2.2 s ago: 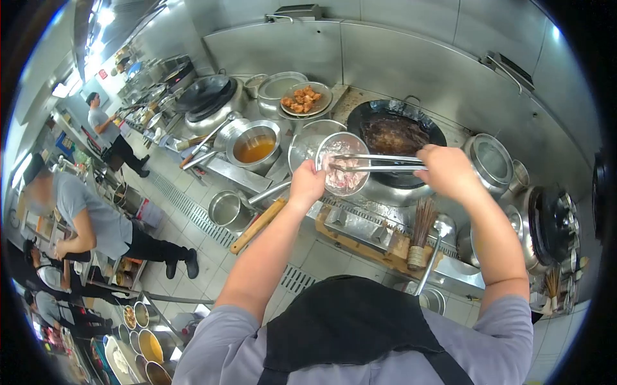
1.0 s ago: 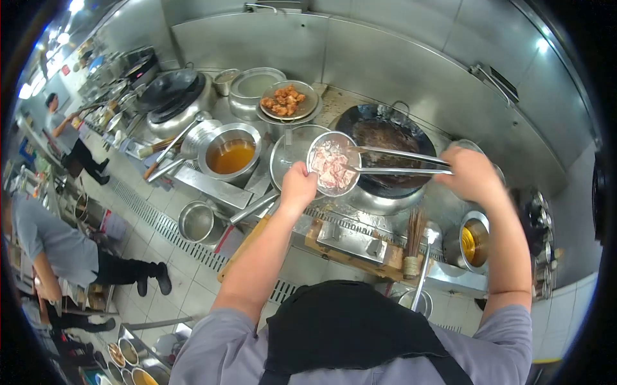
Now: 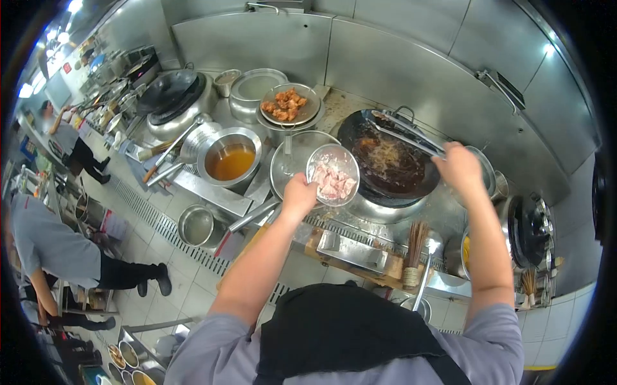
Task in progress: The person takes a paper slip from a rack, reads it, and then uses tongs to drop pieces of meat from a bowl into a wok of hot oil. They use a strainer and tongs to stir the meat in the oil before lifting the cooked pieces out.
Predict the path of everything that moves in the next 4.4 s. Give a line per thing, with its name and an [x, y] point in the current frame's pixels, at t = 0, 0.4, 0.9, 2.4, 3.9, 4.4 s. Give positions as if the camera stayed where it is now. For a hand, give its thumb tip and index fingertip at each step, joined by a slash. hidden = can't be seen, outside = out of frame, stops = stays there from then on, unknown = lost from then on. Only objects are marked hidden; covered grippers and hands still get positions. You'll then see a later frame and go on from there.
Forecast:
small steel bowl: [333, 175] [340, 167] [333, 176] [333, 176] [342, 179] [357, 172]
long metal tongs: [410, 134] [389, 165] [419, 149] [410, 172] [454, 180] [448, 162]
batch of flour-coated meat pieces: [334, 181] [342, 175] [336, 182] [334, 183] [346, 187] [365, 180]
left hand: [312, 183]/[307, 187] [315, 174]/[314, 175] [312, 185]/[312, 186] [311, 181]/[309, 184] [320, 187]/[320, 186] [337, 182]/[336, 181]
right hand: [437, 160]/[447, 153] [423, 185]/[432, 176] [436, 164]/[443, 163] [435, 188]/[445, 182] [479, 201]/[487, 197] [464, 178]/[468, 178]

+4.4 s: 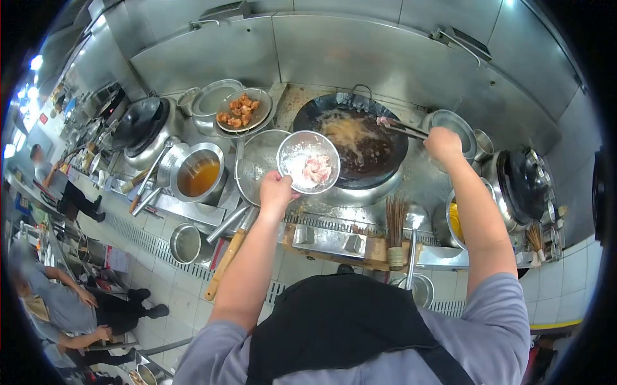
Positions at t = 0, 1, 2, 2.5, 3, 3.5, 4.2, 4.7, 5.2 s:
small steel bowl: [308, 162] [299, 160] [288, 163] [303, 155] [288, 165] [288, 157] [276, 178] [242, 247] [249, 248]
long metal tongs: [408, 130] [380, 126] [387, 151] [347, 153] [385, 118] [382, 116] [340, 136] [382, 199] [327, 233]
batch of flour-coated meat pieces: [316, 168] [312, 160] [349, 134] stops
left hand: [290, 176]/[290, 175] [279, 170]/[277, 169] [271, 172]/[269, 172] [282, 163]/[278, 164] [269, 175]/[268, 175] [271, 171]/[270, 172] [260, 191]/[259, 192] [227, 264]/[230, 261] [233, 266]/[238, 259]
right hand: [429, 143]/[434, 142] [427, 140]/[434, 129] [414, 159]/[422, 153] [394, 160]/[400, 145] [417, 133]/[426, 126] [420, 132]/[429, 120] [367, 143]/[378, 135] [429, 230]/[440, 230] [330, 236]/[333, 243]

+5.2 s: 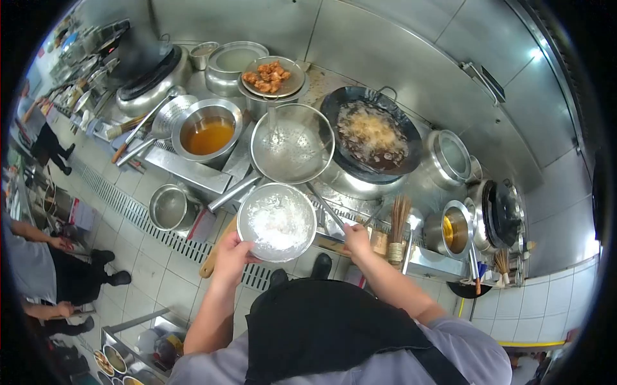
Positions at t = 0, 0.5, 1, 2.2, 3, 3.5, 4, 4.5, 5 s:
small steel bowl: [277, 222] [239, 258] [239, 312] outside stops
long metal tongs: [342, 219] [356, 228] [369, 236] stops
left hand: [250, 241]/[255, 234] [221, 289]/[222, 280] [249, 349]/[245, 342] outside unknown
right hand: [343, 223]/[343, 230] [334, 246]/[333, 238] [316, 273]/[312, 272] [323, 329]/[320, 318] [303, 340]/[302, 331] [307, 319]/[305, 312] outside unknown

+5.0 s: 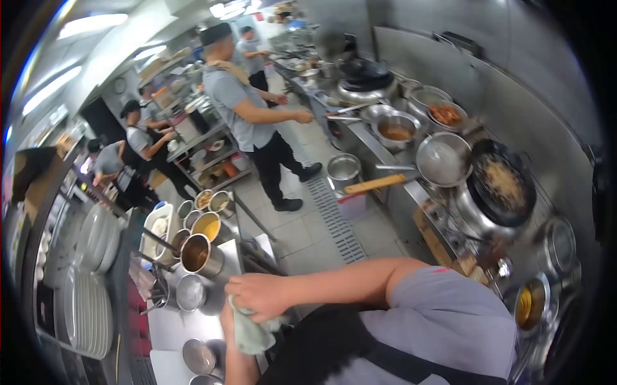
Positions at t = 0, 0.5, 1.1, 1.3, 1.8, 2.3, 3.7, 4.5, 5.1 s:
pale green cloth: [253, 327] [193, 342] hidden hidden hidden hidden hidden hidden hidden
wire-handled mesh skimmer: [447, 115] [447, 115] [447, 115] [447, 115] [446, 113] [429, 97] [191, 370] [215, 323] [179, 376]
batch of browned fried meat pieces: [444, 115] [444, 115] [444, 115] [444, 115] [442, 112] [424, 98] [190, 379] [210, 334] [185, 373]
left hand: [234, 294]/[242, 285] [158, 320]/[153, 310] [59, 285]/[54, 278] [54, 277]/[46, 270] [107, 274]/[97, 264] [153, 315]/[146, 308] outside outside outside
right hand: [250, 307]/[243, 298] [347, 296]/[344, 286] [363, 246]/[366, 242] [419, 160]/[412, 167] [439, 127]/[436, 129] [440, 129]/[441, 133] [271, 376]/[272, 376] [307, 346]/[308, 345] [257, 377]/[258, 377]

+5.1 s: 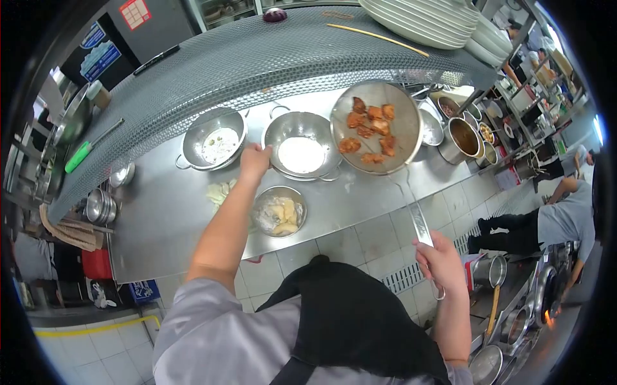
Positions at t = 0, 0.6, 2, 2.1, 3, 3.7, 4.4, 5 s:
wire-handled mesh skimmer: [376, 127] [334, 112] hidden outside outside outside outside outside
batch of browned fried meat pieces: [369, 130] [301, 150] hidden hidden hidden hidden hidden hidden
left hand: [270, 145]/[265, 154] [268, 144]/[263, 152] [455, 291]/[452, 288] [460, 294]/[457, 291] [489, 309]/[497, 306] [480, 320]/[479, 318] [482, 308]/[475, 308] [471, 289]/[465, 284]
right hand: [418, 245]/[415, 244] [394, 223]/[389, 222] outside outside outside outside outside outside

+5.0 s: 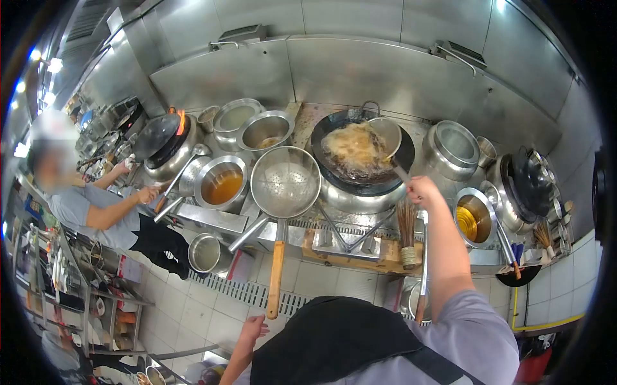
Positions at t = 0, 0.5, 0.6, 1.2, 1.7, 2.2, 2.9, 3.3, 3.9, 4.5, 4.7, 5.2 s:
batch of flour-coated meat pieces: [354, 144] [354, 149] [356, 149] [343, 153] [343, 153] [343, 153] [346, 156] [351, 159] [354, 156] [354, 156] [350, 155] [355, 154]
wire-handled mesh skimmer: [380, 139] [368, 148] [371, 145] [368, 120] [364, 128] [396, 117] [358, 157] [366, 143] [425, 103] [385, 129] [362, 129] [355, 144]
left hand: [262, 314]/[264, 317] [259, 352]/[257, 352] [260, 352]/[258, 352] [257, 345]/[255, 345] [259, 343]/[258, 344] [261, 349]/[260, 349] [258, 342]/[257, 340] [259, 353]/[257, 351] [259, 355]/[256, 351] [255, 345]/[253, 341] [260, 338]/[256, 336] [266, 359]/[262, 358]
right hand: [406, 186]/[408, 183] [418, 199]/[420, 201] [426, 199]/[426, 201] [450, 169]/[450, 165] [432, 160]/[430, 160] [443, 154]/[443, 154] [417, 201]/[414, 203] [430, 201]/[430, 207] [472, 173]/[468, 178] [452, 192]/[449, 189] [409, 180]/[410, 179] [406, 193]/[404, 181]

